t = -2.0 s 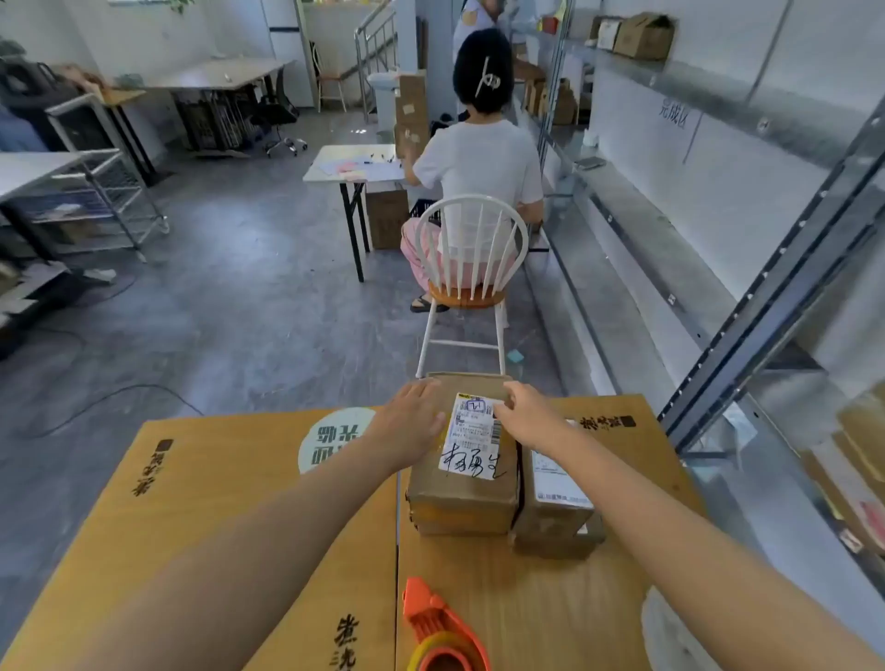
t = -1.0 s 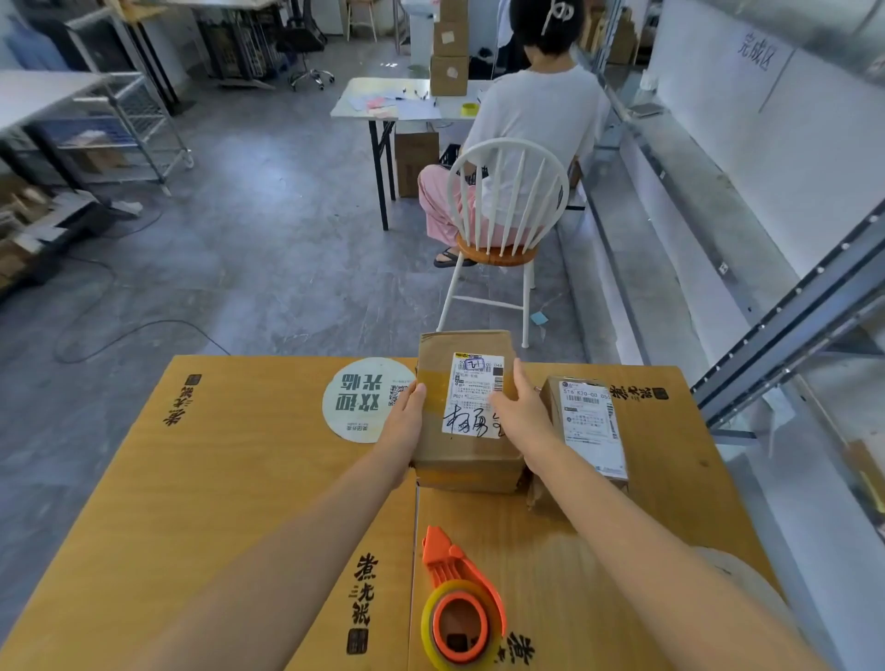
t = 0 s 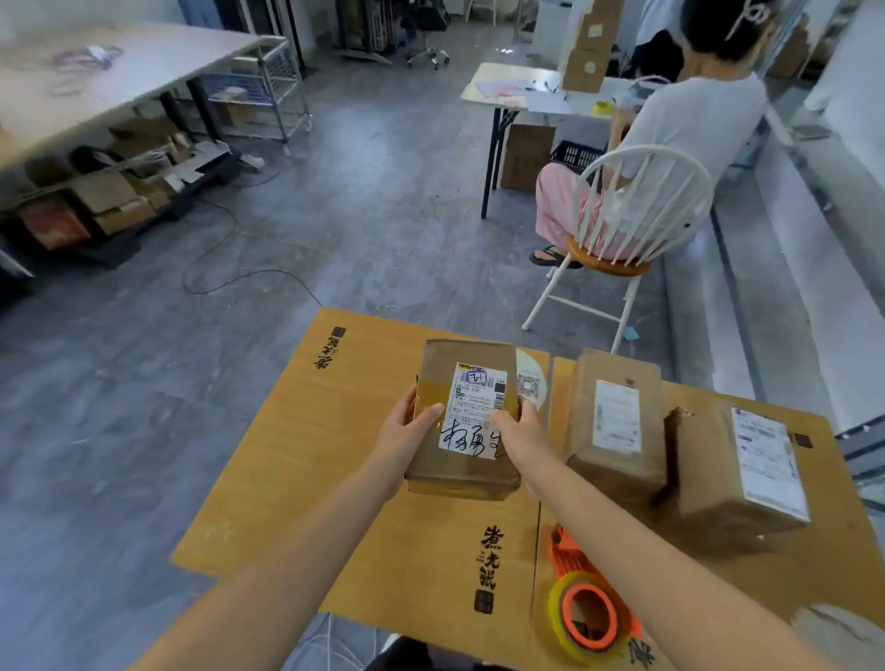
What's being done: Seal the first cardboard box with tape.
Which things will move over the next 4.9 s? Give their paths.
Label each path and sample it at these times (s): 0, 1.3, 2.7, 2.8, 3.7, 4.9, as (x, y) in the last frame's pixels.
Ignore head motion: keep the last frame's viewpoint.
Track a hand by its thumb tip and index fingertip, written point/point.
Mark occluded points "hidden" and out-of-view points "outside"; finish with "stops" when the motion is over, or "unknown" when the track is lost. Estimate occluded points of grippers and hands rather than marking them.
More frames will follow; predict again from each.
cardboard box with handwritten label: (466, 416) (421, 501) (412, 514) (408, 525) stops
orange tape dispenser: (589, 598) (583, 600) (537, 490) (526, 471) (456, 491) (476, 500)
left hand: (441, 405)/(424, 389) (422, 491)/(400, 460) (418, 460)/(412, 430) (430, 447)/(427, 420) (431, 442)/(422, 447) (372, 377)/(360, 386)
right hand: (493, 415)/(511, 399) (565, 549)/(558, 565) (524, 493)/(533, 521) (513, 474)/(521, 500) (442, 473)/(454, 502) (480, 511)/(473, 514)

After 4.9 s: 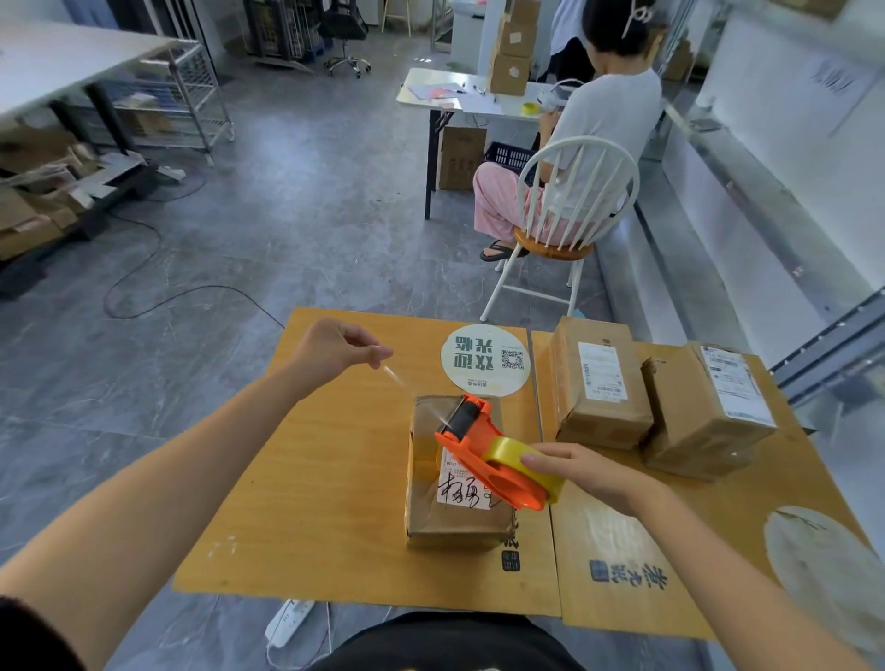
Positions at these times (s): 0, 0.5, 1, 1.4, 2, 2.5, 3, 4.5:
orange tape dispenser: (499, 458) (534, 464) (561, 416) (545, 380) (538, 383) (550, 369) (554, 465) (544, 519)
strip of clear tape: hidden hidden hidden hidden hidden (484, 393) (445, 390) (482, 401)
left hand: (390, 349)/(378, 360) (389, 330)/(380, 341) (405, 382)/(413, 408) (479, 403)/(493, 413) (472, 398)/(481, 409) (452, 408)/(474, 411) (422, 389)/(443, 396) (440, 383)/(447, 398)
right hand: (516, 458)/(505, 466) (550, 429)/(551, 474) (593, 393)/(568, 390) (573, 355)/(557, 366) (572, 362)/(558, 369) (582, 344)/(564, 356) (568, 435)/(568, 475) (512, 398)/(491, 414)

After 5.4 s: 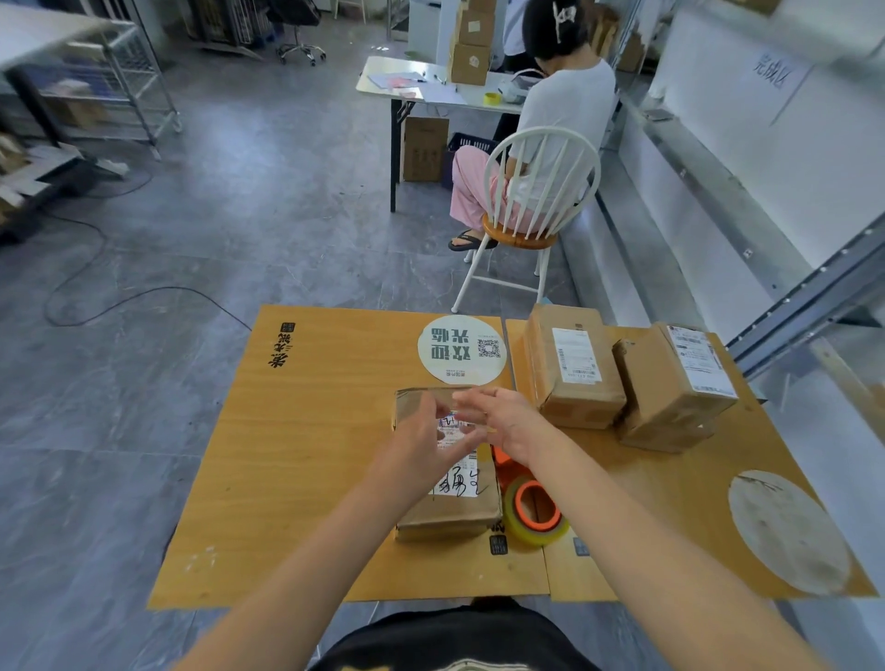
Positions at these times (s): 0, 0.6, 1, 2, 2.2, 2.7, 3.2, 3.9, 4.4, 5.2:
strip of clear tape: (454, 414) (463, 417) (457, 420) (444, 409) (436, 401) (430, 390) (449, 395) (446, 450) (443, 454) (401, 409)
left hand: (486, 431)/(453, 414) (474, 442)/(432, 418) (459, 431)/(433, 420) (454, 461)/(435, 430) (452, 492)/(429, 441) (424, 412)/(415, 396) (433, 431)/(429, 431) (427, 452)/(420, 454) (428, 454)/(421, 460) (398, 446)/(396, 454)
right hand: (450, 398)/(460, 396) (460, 395)/(460, 400) (479, 386)/(447, 409) (433, 381)/(435, 388) (442, 375)/(446, 371) (437, 358)/(439, 351) (462, 353)/(463, 383) (464, 395)/(460, 436) (433, 424)/(434, 430) (408, 378)/(408, 373)

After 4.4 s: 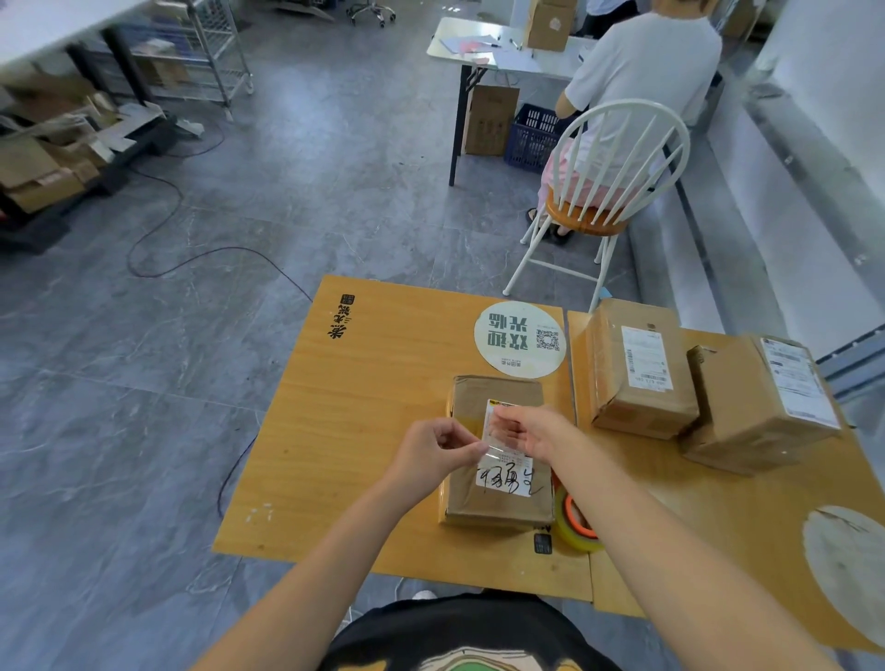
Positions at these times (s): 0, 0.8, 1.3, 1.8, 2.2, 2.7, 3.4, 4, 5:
cardboard box with handwritten label: (498, 458) (498, 458) (498, 458) (498, 458) (498, 458) (498, 458) (492, 456) (431, 498) (426, 499)
strip of clear tape: (499, 448) (460, 398) (449, 398) (445, 398) (446, 401) (446, 404) (446, 401) hidden hidden
left hand: (486, 449)/(478, 453) (455, 435)/(452, 442) (450, 432)/(446, 434) (449, 431)/(445, 433) (449, 430)/(443, 431) (448, 430)/(443, 433) (447, 429)/(442, 432) (416, 428)/(407, 424) (431, 430)/(437, 424)
right hand: (490, 415)/(490, 422) (470, 366)/(469, 361) (450, 362)/(450, 358) (446, 364)/(446, 361) (445, 365)/(446, 367) (460, 368)/(462, 381) (448, 367)/(457, 387) (467, 428)/(489, 419) (440, 430)/(441, 431)

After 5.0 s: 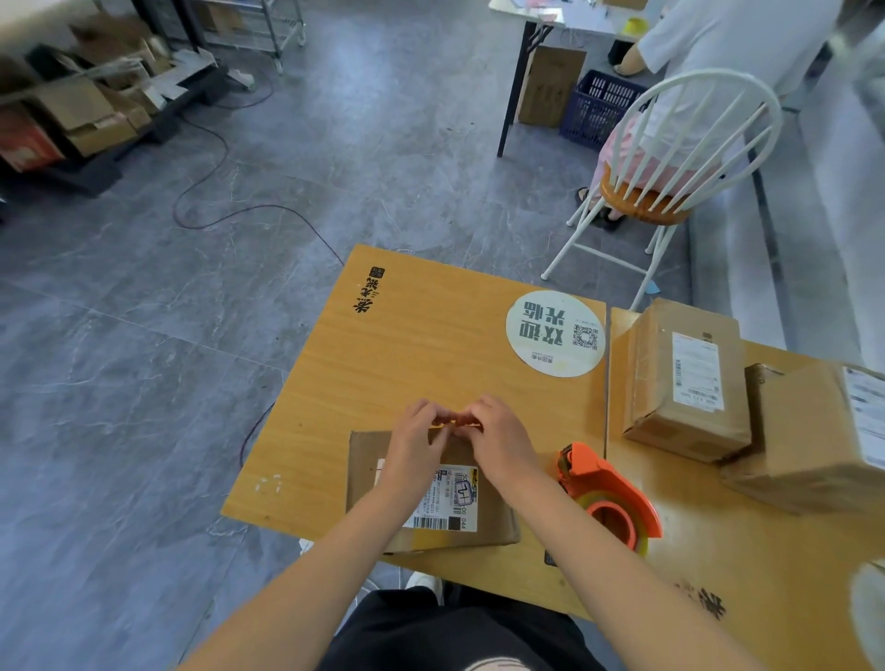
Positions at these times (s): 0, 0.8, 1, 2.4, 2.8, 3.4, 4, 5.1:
cardboard box with handwritten label: (436, 493) (437, 495) (436, 506) (433, 511) (426, 520) (424, 525) (432, 452) (470, 442)
orange tape dispenser: (608, 502) (608, 502) (608, 502) (608, 502) (608, 502) (608, 502) (608, 502) (618, 522)
left hand: (448, 425)/(454, 420) (444, 426)/(450, 434) (448, 434)/(434, 448) (452, 440)/(445, 446) (426, 456)/(433, 454) (425, 447)/(419, 452) (380, 402)/(379, 418) (423, 414)/(415, 408)
right hand: (457, 427)/(458, 427) (458, 424)/(460, 436) (460, 428)/(467, 436) (458, 442)/(450, 439) (466, 452)/(461, 455) (490, 460)/(485, 460) (488, 437)/(499, 453) (550, 522)/(588, 546)

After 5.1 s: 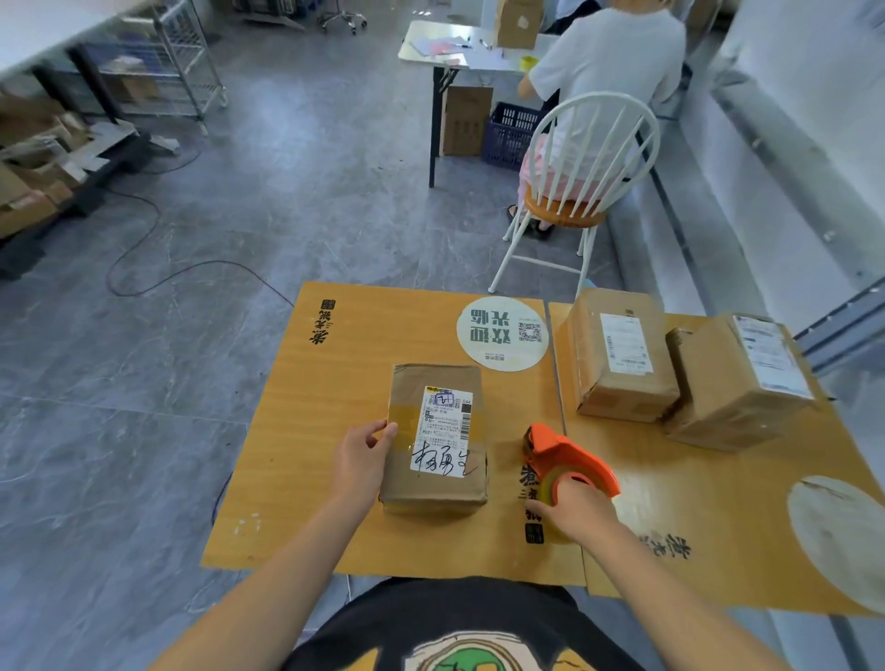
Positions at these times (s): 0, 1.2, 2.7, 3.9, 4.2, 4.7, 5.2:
orange tape dispenser: (568, 470) (464, 399) (505, 429) (503, 362) (520, 363) (549, 386) (538, 429)
strip of clear tape: hidden hidden hidden hidden hidden (456, 364) (440, 376)
left hand: (390, 422)/(383, 419) (439, 373)/(426, 357) (376, 339)/(368, 348) (444, 367)/(455, 382) (449, 370)/(459, 386) (431, 354)/(455, 363) (429, 367)/(450, 382)
right hand: (523, 500)/(561, 514) (458, 410)/(478, 420) (538, 418)/(512, 425) (525, 342)/(506, 348) (543, 342)/(529, 350) (562, 358)/(559, 398) (514, 451)/(534, 464)

